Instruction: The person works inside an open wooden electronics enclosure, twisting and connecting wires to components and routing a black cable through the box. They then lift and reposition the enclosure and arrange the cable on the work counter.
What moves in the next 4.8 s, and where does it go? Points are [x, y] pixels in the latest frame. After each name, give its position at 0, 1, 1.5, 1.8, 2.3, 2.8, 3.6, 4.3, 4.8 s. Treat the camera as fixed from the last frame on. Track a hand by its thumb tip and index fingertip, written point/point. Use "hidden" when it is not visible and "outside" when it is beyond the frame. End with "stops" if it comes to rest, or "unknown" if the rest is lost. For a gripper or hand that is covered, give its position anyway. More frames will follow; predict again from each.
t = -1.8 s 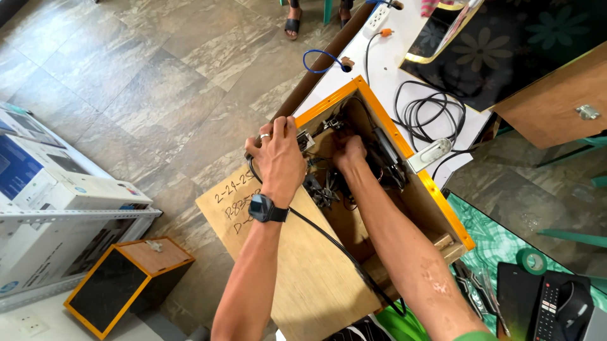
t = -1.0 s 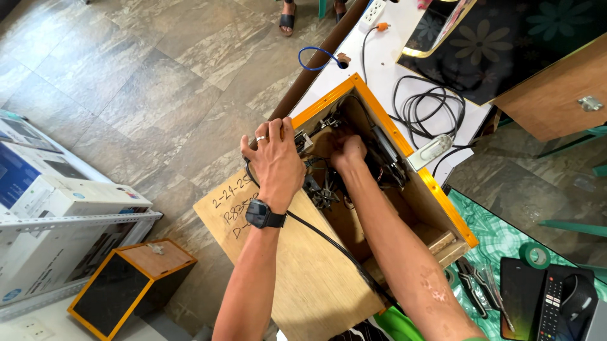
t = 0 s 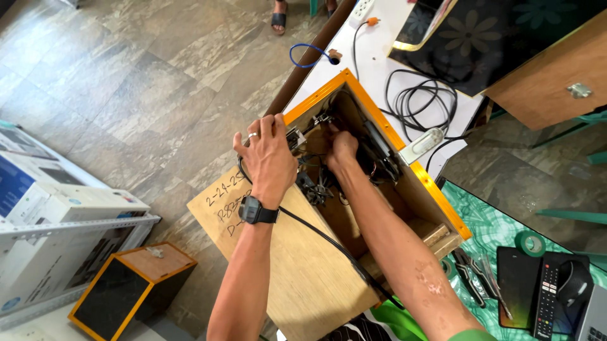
wooden enclosure with orange trim and hinged door: [358, 188] [353, 202] [360, 209] [359, 210] [354, 202] [360, 201] [357, 199] stops
left hand: [281, 154]/[278, 116] [283, 204]/[266, 207] [291, 200]/[281, 204] [296, 189]/[271, 181] [291, 167]/[253, 143] [295, 163]/[259, 140] [295, 166]/[261, 135] [295, 163]/[263, 131] [296, 163]/[263, 131]
right hand: [332, 133]/[333, 115] [411, 204]/[432, 186] [415, 194]/[426, 191] [412, 192]/[422, 187] [406, 195]/[419, 174] [406, 188]/[432, 152] [374, 151]/[398, 130] [380, 153]/[404, 136] [380, 152]/[404, 136]

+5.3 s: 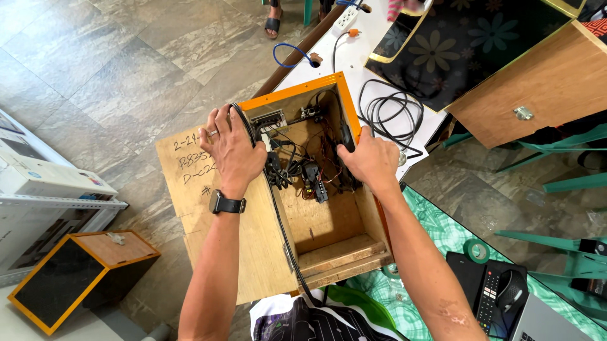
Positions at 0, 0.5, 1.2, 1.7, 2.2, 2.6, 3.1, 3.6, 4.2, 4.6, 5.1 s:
wooden enclosure with orange trim and hinged door: [313, 187] [313, 189] [313, 193] [317, 197] stops
left hand: [258, 145]/[232, 110] [259, 145]/[234, 109] [259, 144]/[237, 108] [264, 144]/[244, 106] stops
right hand: [339, 147]/[364, 139] [340, 149]/[364, 143] [341, 147]/[366, 146] [352, 147]/[368, 154] [339, 166]/[370, 155] [344, 150]/[369, 133] [346, 150]/[369, 134] [346, 149]/[369, 132] [346, 151]/[369, 135] [347, 150]/[370, 137] [348, 153]/[371, 140]

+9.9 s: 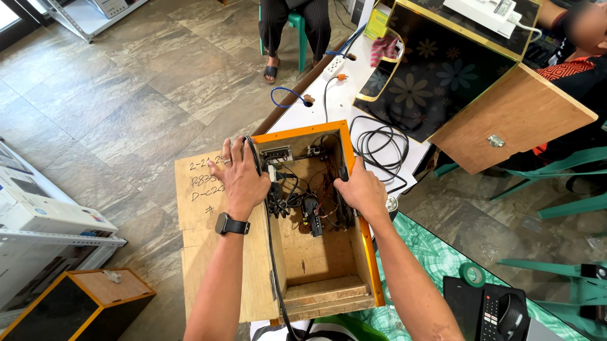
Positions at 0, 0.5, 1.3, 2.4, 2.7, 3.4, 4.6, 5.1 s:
wooden enclosure with orange trim and hinged door: [311, 224] [310, 226] [309, 224] [309, 225] [314, 228] [342, 172] [292, 202] [269, 211]
thick black power cable: [272, 253] [271, 254] [271, 253] [269, 251] [271, 250] [288, 197] [226, 220] [170, 213]
left hand: [262, 177]/[248, 142] [260, 177]/[246, 141] [261, 177]/[248, 142] [262, 177]/[255, 140] [269, 176]/[267, 130] [298, 137]/[307, 91] [265, 184]/[259, 133] [206, 171]/[213, 142]
right hand: [336, 183]/[358, 164] [334, 169]/[354, 167] [338, 166]/[353, 168] [342, 172]/[357, 175] [349, 177]/[362, 182] [394, 168]/[411, 158] [275, 185]/[272, 144] [243, 171]/[232, 137]

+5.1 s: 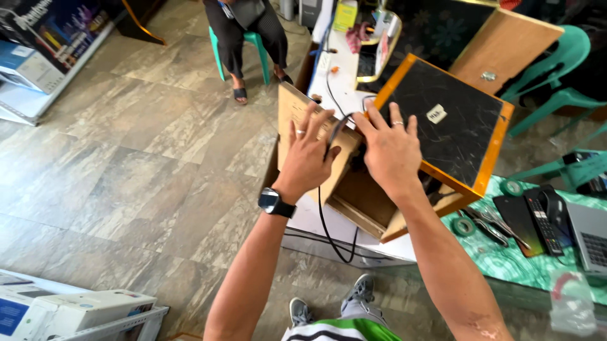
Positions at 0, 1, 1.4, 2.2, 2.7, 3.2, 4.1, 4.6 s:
wooden enclosure with orange trim and hinged door: [417, 156] [401, 149] [385, 143] [352, 143] [360, 149] [375, 154] [400, 163] [417, 163]
thick black power cable: [321, 199] [277, 155] [271, 96] [244, 84] [268, 131] [294, 131] [317, 134] [319, 77]
left hand: [339, 152]/[343, 123] [284, 121]/[309, 99] [256, 106]/[263, 96] [236, 112]/[236, 121] [255, 189]/[264, 192] [266, 153]/[270, 160] [289, 160]/[295, 155] [272, 97]/[277, 106]
right hand: [372, 139]/[356, 113] [317, 128]/[324, 101] [293, 89]/[302, 85] [276, 52]/[281, 45] [308, 132]/[326, 105] unknown

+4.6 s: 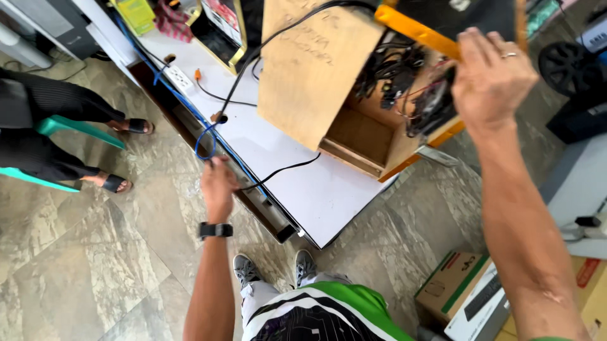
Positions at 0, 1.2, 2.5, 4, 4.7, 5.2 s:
wooden enclosure with orange trim and hinged door: [398, 81] [384, 93] stops
thick black power cable: [232, 95] [244, 161] [211, 164] [210, 110] stops
coiled black cord with orange plug: [220, 97] [220, 97] [220, 97] [242, 68] [208, 52] [221, 59]
left hand: [216, 158]/[226, 160] [219, 242]/[203, 248] [97, 223]/[114, 219] [138, 109]/[142, 106] [141, 71]/[142, 66] [160, 72]/[164, 73]
right hand: [473, 62]/[468, 38] [337, 137]/[338, 134] [120, 142]/[119, 146] [184, 99]/[193, 83] [152, 75]/[154, 72] [179, 96]/[181, 83]

